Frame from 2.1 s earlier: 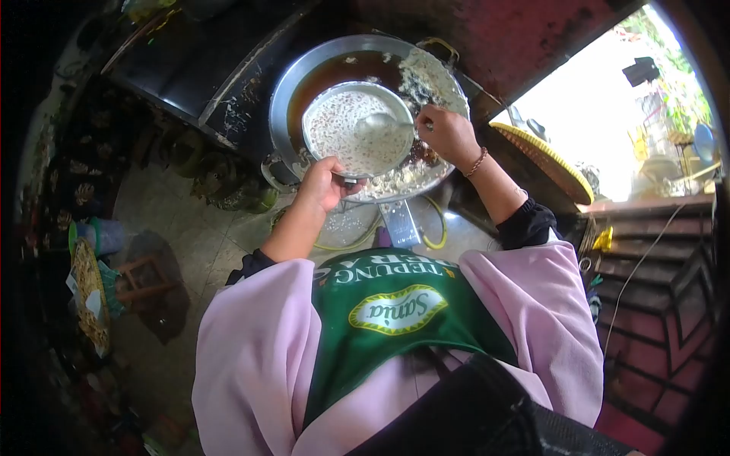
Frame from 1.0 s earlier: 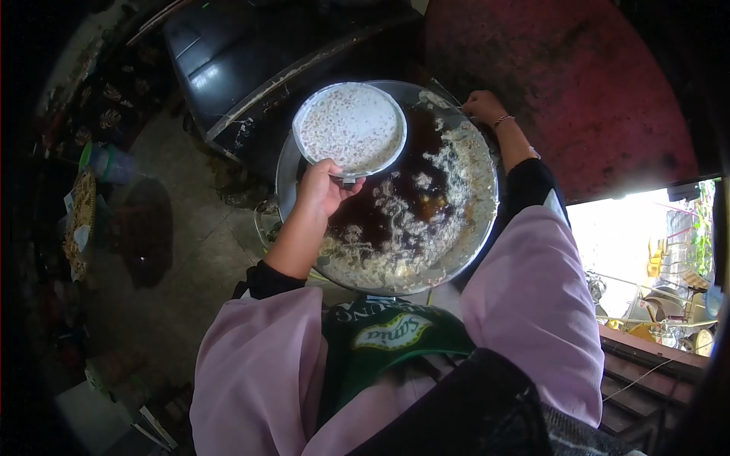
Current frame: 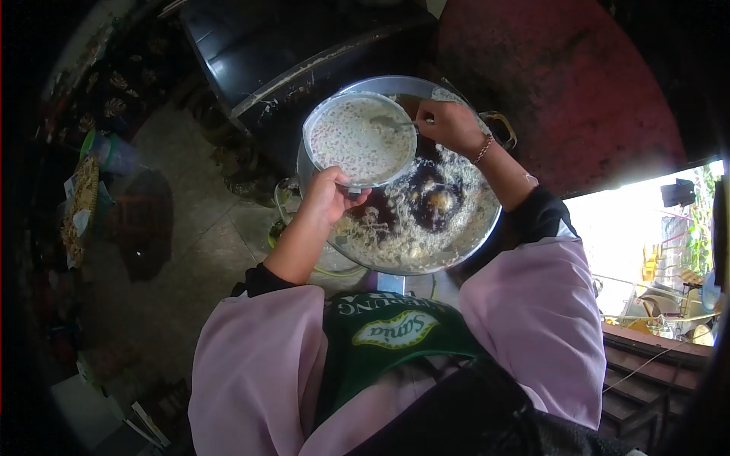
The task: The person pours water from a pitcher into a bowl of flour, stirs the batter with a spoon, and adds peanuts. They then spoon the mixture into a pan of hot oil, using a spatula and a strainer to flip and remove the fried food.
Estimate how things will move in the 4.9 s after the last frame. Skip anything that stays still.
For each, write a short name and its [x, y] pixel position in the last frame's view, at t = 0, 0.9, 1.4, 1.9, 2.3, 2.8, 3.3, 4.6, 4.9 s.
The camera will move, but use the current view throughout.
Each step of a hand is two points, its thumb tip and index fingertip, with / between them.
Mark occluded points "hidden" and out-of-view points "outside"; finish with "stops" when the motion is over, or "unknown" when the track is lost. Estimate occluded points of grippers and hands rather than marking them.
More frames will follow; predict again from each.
metal pot of peanut batter: [359, 140] [358, 140] [357, 138] [357, 139] [356, 140] [349, 140] [352, 139] [344, 143] [342, 143]
metal spoon: [396, 122] [461, 102] [446, 89] [390, 117] [398, 110] [446, 97] [439, 85] [408, 98] [409, 98]
right hand: [424, 122]/[424, 118] [478, 101]/[481, 98] [463, 83]/[464, 82] [418, 116]/[420, 112] [425, 107]/[426, 106] [459, 92]/[459, 90] [451, 79]/[453, 78] [422, 90]/[421, 87] [425, 89]/[422, 86]

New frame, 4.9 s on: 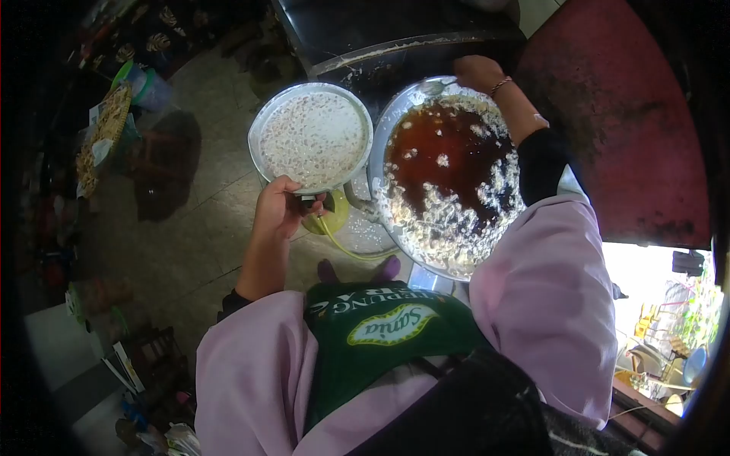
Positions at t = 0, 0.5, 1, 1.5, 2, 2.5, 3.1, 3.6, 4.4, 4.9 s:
metal pot of peanut batter: [310, 138] [325, 136] [328, 139] [317, 143] [318, 145] [317, 148] [316, 150] [319, 149] [319, 87] [323, 34]
metal spoon: [438, 87] [378, 136] [376, 144] [413, 158] [409, 150] [413, 212] [395, 224] [403, 223] [427, 134] [345, 34]
left hand: [294, 181]/[313, 174] [291, 167]/[307, 167] [285, 163]/[302, 165] [279, 166]/[295, 169] [280, 169]/[296, 171] [268, 169]/[285, 176] [263, 174]/[279, 180] [269, 172]/[287, 177] [265, 114]/[289, 115] [284, 53]/[302, 55]
right hand: [461, 79]/[460, 74] [384, 144]/[390, 143] [374, 158]/[380, 160] [400, 161]/[409, 164] [399, 163]/[404, 160] [412, 230]/[415, 233] [393, 256]/[395, 254] [408, 251]/[409, 250] [420, 197]/[424, 184] [350, 225]/[356, 218]

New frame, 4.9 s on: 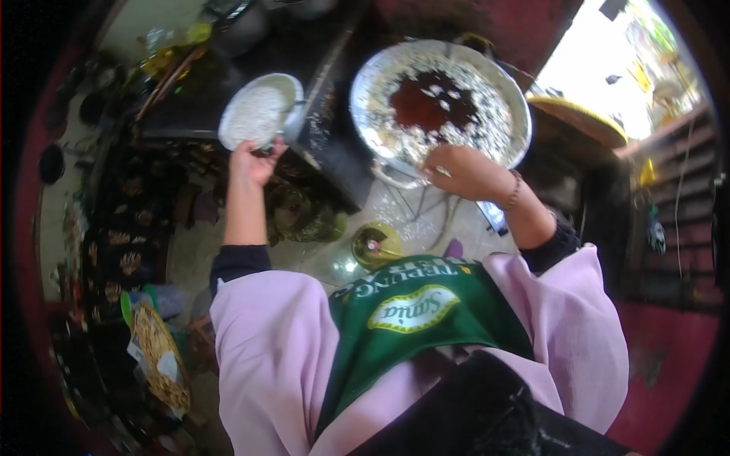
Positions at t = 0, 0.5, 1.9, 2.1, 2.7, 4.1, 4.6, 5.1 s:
metal pot of peanut batter: [261, 113] [250, 99] stops
empty clear plastic oil bottle: hidden hidden hidden hidden hidden [210, 24] [218, 7] [201, 23]
left hand: [254, 141]/[266, 134] [239, 121]/[247, 125] [292, 337]/[267, 329] [264, 325]/[242, 314] [242, 277]/[222, 258] [180, 94]/[179, 90] [138, 63]/[145, 57] [132, 66]/[139, 64]
right hand: [431, 176]/[428, 173] [500, 233]/[500, 228] [491, 225]/[492, 225] [502, 217]/[500, 216] [505, 226]/[505, 226] [151, 57]/[147, 40] [148, 34]/[169, 12] [111, 71]/[119, 44]

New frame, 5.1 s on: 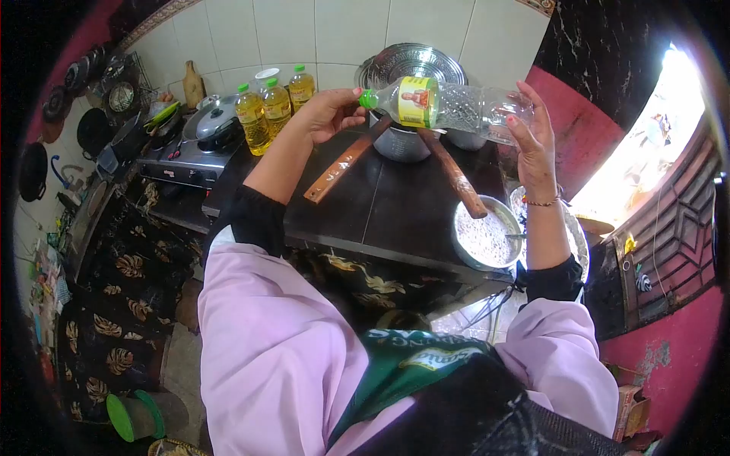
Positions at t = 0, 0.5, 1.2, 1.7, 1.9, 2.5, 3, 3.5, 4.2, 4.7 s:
empty clear plastic oil bottle: [445, 108] [423, 98] [329, 81] [308, 156] [316, 162] [335, 163] stops
green bottle cap: [367, 99] [340, 83] [252, 117] [285, 188] [295, 196] [318, 191] stops
long metal spatula: [454, 125] [454, 125] [454, 125] [459, 114] [468, 99] [542, 142] [566, 242] [563, 236] [571, 239] [613, 249]
metal strainer with wooden handle: [379, 128] [379, 128] [379, 128] [379, 128] [379, 128] [408, 121] [415, 129] stops
left hand: [358, 90]/[365, 96] [338, 93]/[341, 71] [255, 128]/[244, 109] [288, 193]/[281, 185] [297, 201]/[291, 190] [309, 205]/[298, 189] [316, 297]/[299, 283] [346, 414]/[324, 409] [368, 402]/[346, 398] [389, 389]/[370, 383]
right hand: [511, 116]/[518, 85] [505, 90]/[483, 98] [426, 46]/[427, 67] [495, 102]/[494, 102] [508, 83]/[509, 84] [588, 165]/[581, 155] [589, 250]/[588, 251] [574, 255]/[570, 249] [587, 254]/[583, 251] [631, 252]/[628, 250]

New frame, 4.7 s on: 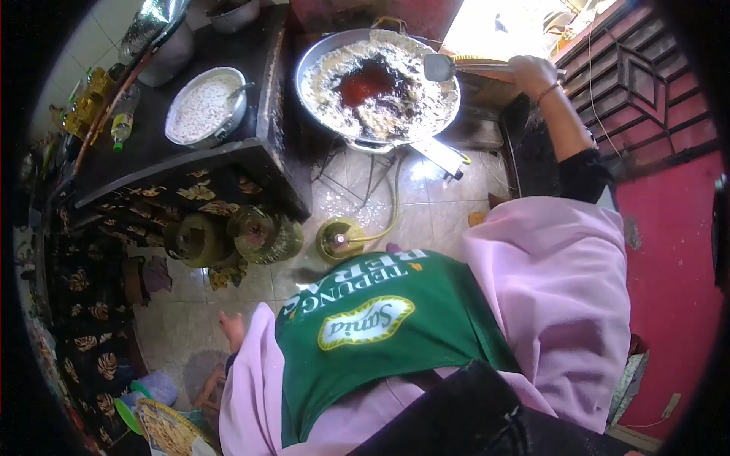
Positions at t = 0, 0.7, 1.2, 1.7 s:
long metal spatula: [473, 66] [498, 68] [493, 73] [486, 89]
left hand: [241, 316]/[222, 313] [284, 319]/[265, 320] [280, 324]/[260, 326] [275, 321]/[256, 323]
right hand: [519, 68]/[514, 68] [519, 39]/[518, 37] [518, 42]/[511, 44] [518, 56]/[506, 61]

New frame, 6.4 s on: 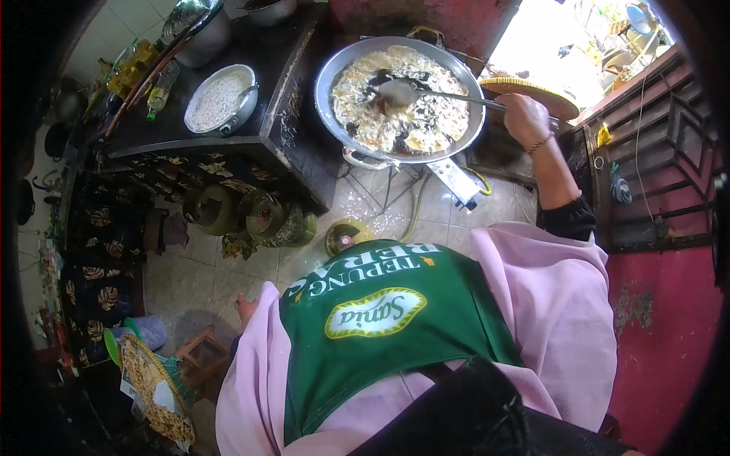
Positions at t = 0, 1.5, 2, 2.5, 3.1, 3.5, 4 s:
long metal spatula: [456, 98] [451, 108] [421, 65] [458, 71] [512, 85] [504, 66] [491, 66]
right hand: [513, 108]/[499, 100] [525, 128]/[510, 118] [467, 87]/[460, 85] [503, 94]/[498, 92] [555, 111]/[549, 105] [554, 103]/[548, 96] [534, 102]/[527, 94]

